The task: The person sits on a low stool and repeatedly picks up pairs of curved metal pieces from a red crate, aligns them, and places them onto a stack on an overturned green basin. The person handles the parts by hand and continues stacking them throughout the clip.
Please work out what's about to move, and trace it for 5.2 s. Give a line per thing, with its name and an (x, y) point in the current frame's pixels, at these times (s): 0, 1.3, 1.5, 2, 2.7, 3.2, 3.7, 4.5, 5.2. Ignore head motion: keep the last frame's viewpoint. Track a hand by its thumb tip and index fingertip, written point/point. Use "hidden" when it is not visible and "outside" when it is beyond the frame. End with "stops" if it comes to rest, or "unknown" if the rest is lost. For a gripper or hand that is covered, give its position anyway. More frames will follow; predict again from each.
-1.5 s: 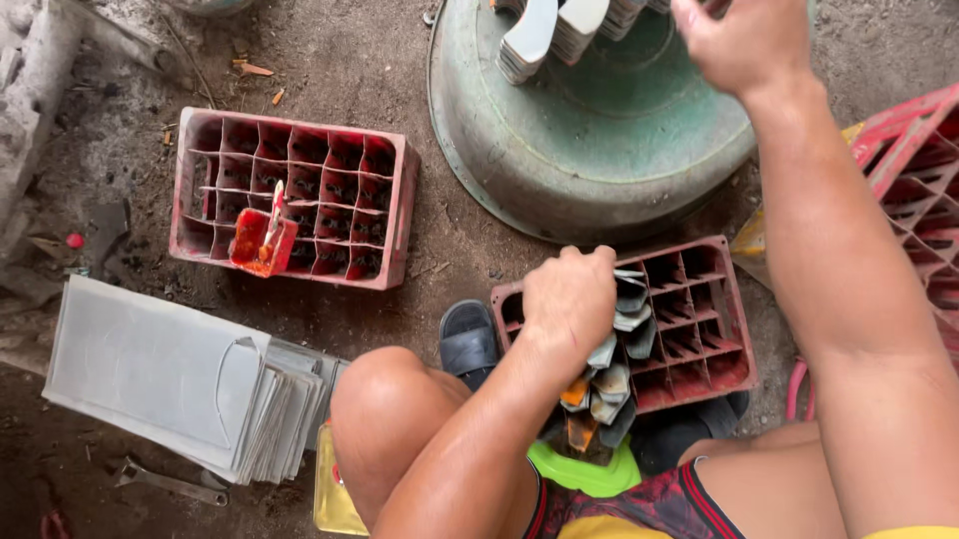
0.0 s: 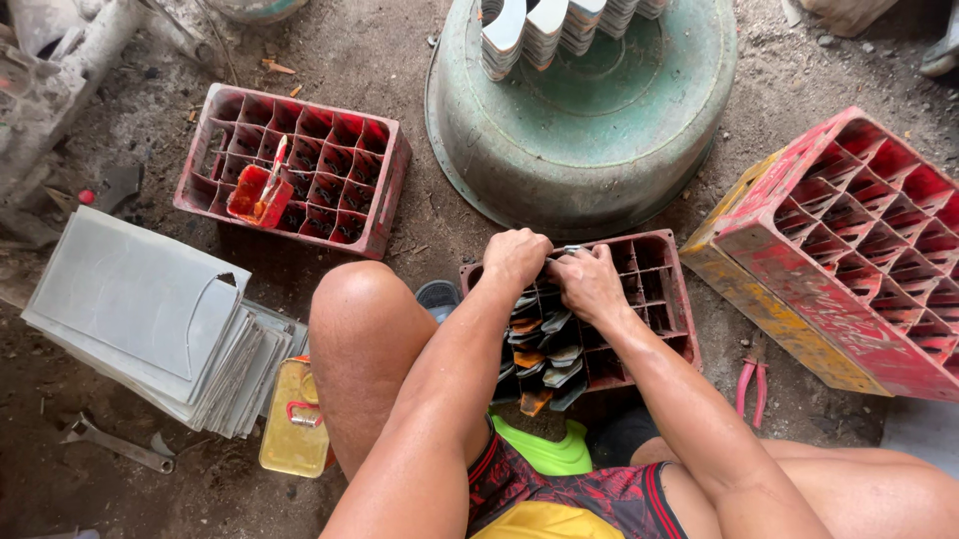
bunch of curved grey metal plates: (563, 256) (613, 233) (590, 225) (603, 221) (589, 195) (594, 198) (588, 205) (603, 217) (613, 207)
left hand: (536, 250)/(540, 256) (535, 219)/(518, 222) (548, 187)/(529, 198) (587, 227)/(568, 204) (584, 203)/(572, 172) (592, 208)/(584, 173) (591, 212)/(585, 179) (605, 241)/(602, 236) (581, 204)/(607, 237)
right hand: (562, 278)/(553, 276) (593, 193)/(588, 169) (568, 251)/(566, 186) (610, 188)/(590, 143) (619, 147)/(594, 118) (617, 148)/(594, 121) (600, 157)/(582, 132) (599, 208)/(626, 92) (632, 150)/(614, 120)

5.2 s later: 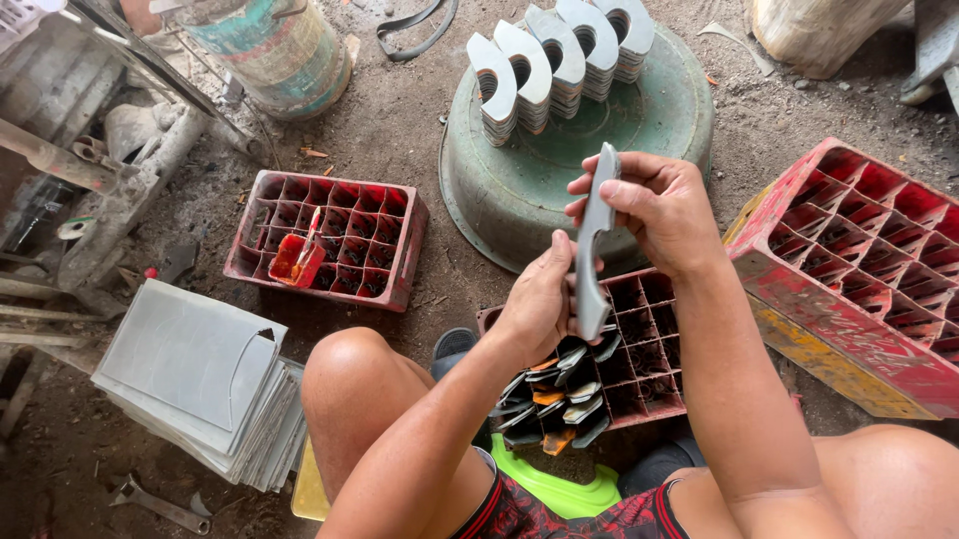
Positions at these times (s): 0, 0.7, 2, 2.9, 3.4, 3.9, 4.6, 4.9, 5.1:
bunch of curved grey metal plates: (595, 240) (616, 268) (502, 205) (569, 222) (568, 235) (570, 239) (572, 244) (604, 266) (595, 275)
left hand: (568, 239)/(595, 267) (595, 271)/(606, 313) (505, 215)/(545, 210) (568, 240)/(573, 238) (570, 244)/(577, 237) (579, 249)/(586, 250) (581, 258)/(591, 257) (599, 262)/(601, 278) (572, 268)/(596, 310)
right hand: (602, 190)/(586, 168) (682, 141)/(639, 209) (579, 199)/(580, 163) (586, 194)/(584, 154) (579, 194)/(575, 159) (571, 215)/(579, 137) (604, 210)/(584, 147) (660, 141)/(616, 200) (645, 150)/(609, 212)

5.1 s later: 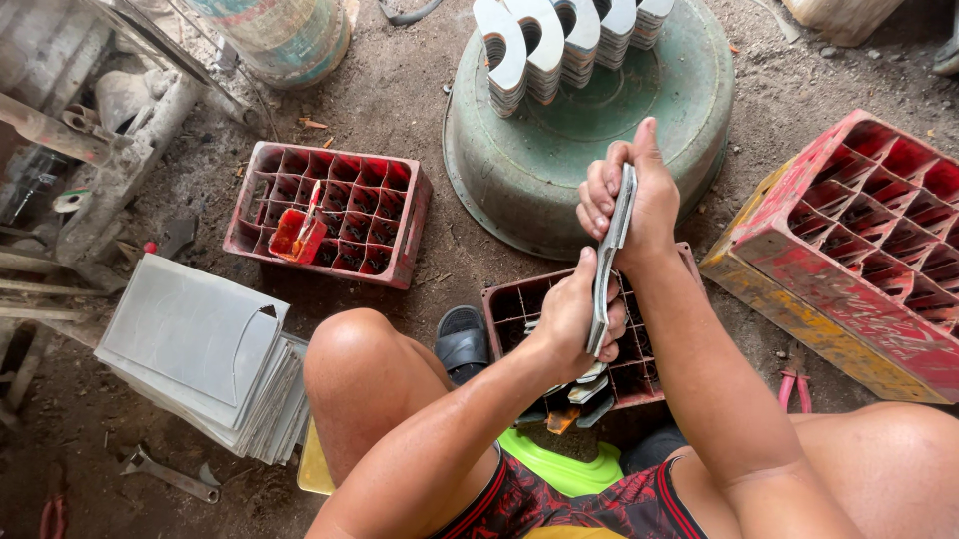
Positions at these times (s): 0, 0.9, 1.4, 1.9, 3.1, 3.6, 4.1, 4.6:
bunch of curved grey metal plates: (610, 255) (588, 200) (629, 73) outside outside hidden hidden hidden
left hand: (585, 247)/(609, 291) (561, 201)/(582, 251) (586, 189)/(552, 196) (625, 292)/(600, 260) (621, 270)/(591, 246) (557, 237)/(556, 237) (555, 302)/(542, 298) (568, 317)/(555, 308)
right hand: (669, 121)/(627, 188) (672, 109)/(626, 144) (624, 85)/(636, 65) outside outside (659, 173)/(657, 175) (624, 282)/(623, 275) (610, 290)/(608, 281)

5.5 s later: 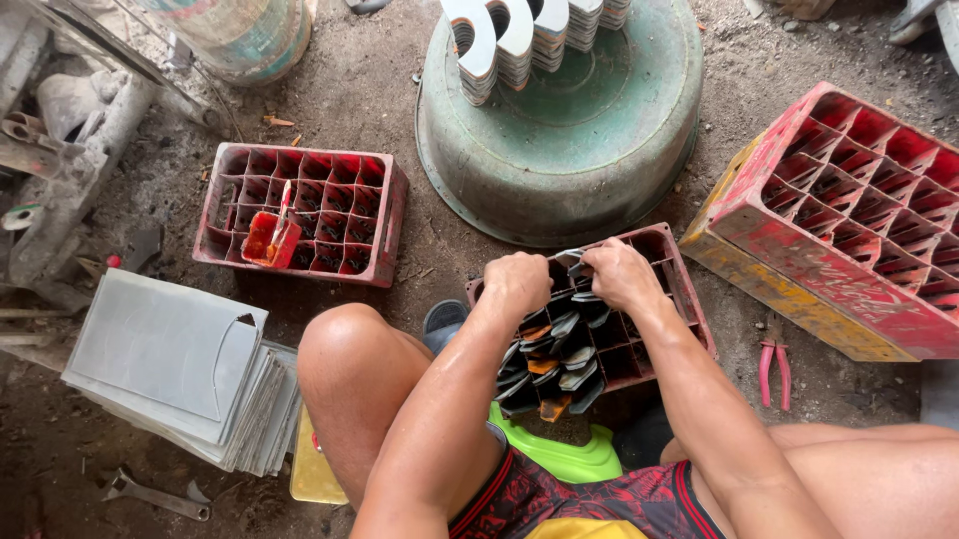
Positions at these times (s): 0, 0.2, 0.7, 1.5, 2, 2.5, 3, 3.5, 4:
bunch of curved grey metal plates: (569, 258) (571, 266) (630, 234) (619, 204) (606, 202) (607, 208) (615, 229) (606, 226) (617, 219)
left hand: (550, 286)/(537, 281) (539, 261)/(530, 257) (614, 240)/(613, 237) (595, 214)/(584, 188) (607, 213)/(595, 185) (611, 216)/(600, 193) (611, 232)/(615, 214) (605, 232)/(606, 212) (592, 210)/(597, 222)
right hand: (596, 270)/(584, 266) (598, 273)/(587, 267) (675, 212)/(662, 195) (669, 168)/(653, 129) (625, 179)/(620, 140) (618, 176)/(619, 140) (610, 208)/(624, 125) (624, 164)/(615, 137) (636, 159)/(618, 144)

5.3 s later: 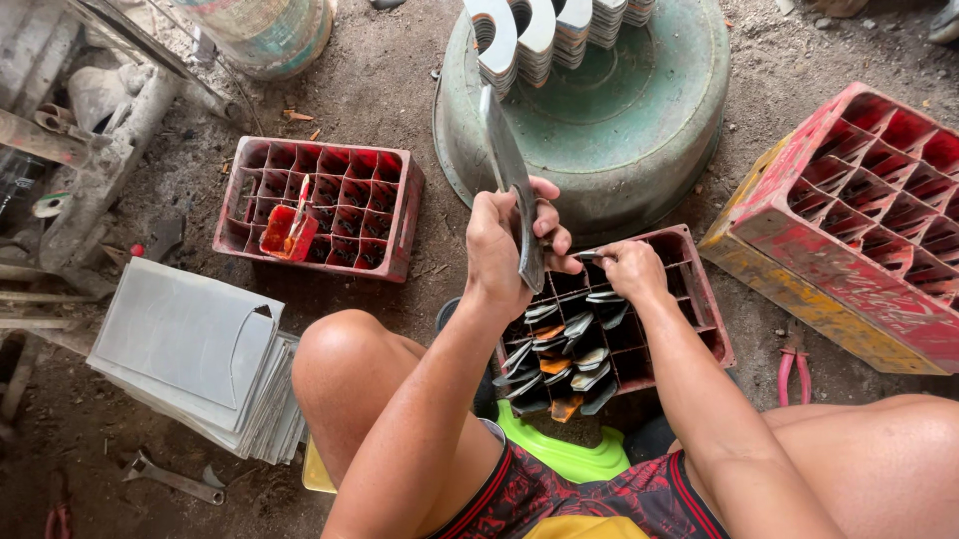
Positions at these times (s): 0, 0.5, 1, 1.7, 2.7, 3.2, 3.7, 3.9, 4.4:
bunch of curved grey metal plates: (517, 187) (544, 186) (573, 206) (596, 222) (593, 225) (597, 241) (629, 260) (628, 267) (619, 226)
curved grey metal plate: (590, 255) (616, 220) (663, 207) hidden hidden hidden hidden hidden hidden
left hand: (508, 192)/(551, 194) (540, 195)/(565, 193) (571, 219)/(576, 219) (590, 228)/(588, 226) (594, 230)/(596, 233) (602, 244)/(606, 241) (619, 263)/(620, 264) (587, 244)/(614, 288) (570, 216)/(581, 264)
right hand: (602, 263)/(599, 253) (622, 202)/(627, 189) (669, 156)/(647, 144) (617, 175)/(604, 162) (605, 224)/(620, 129) (598, 236)/(611, 142) (710, 143)/(646, 168) (699, 144)/(649, 198) (742, 135)/(657, 178)

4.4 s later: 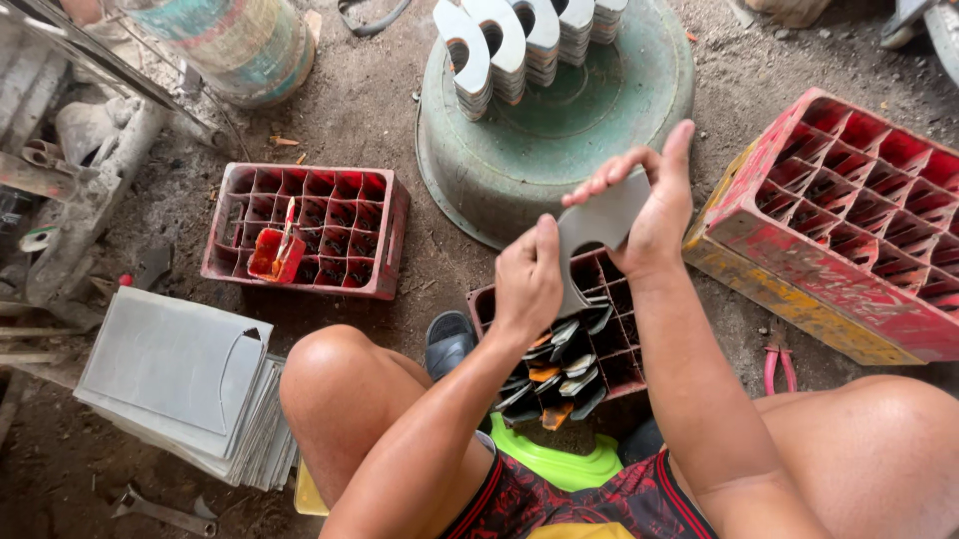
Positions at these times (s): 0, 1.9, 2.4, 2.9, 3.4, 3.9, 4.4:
bunch of curved grey metal plates: (589, 228) outside outside outside hidden hidden hidden
left hand: (542, 220)/(558, 267) (624, 250)/(603, 247) unknown
right hand: (697, 135)/(622, 180) outside outside outside (598, 146)/(601, 144) (541, 331)/(538, 322) (537, 345)/(533, 337)

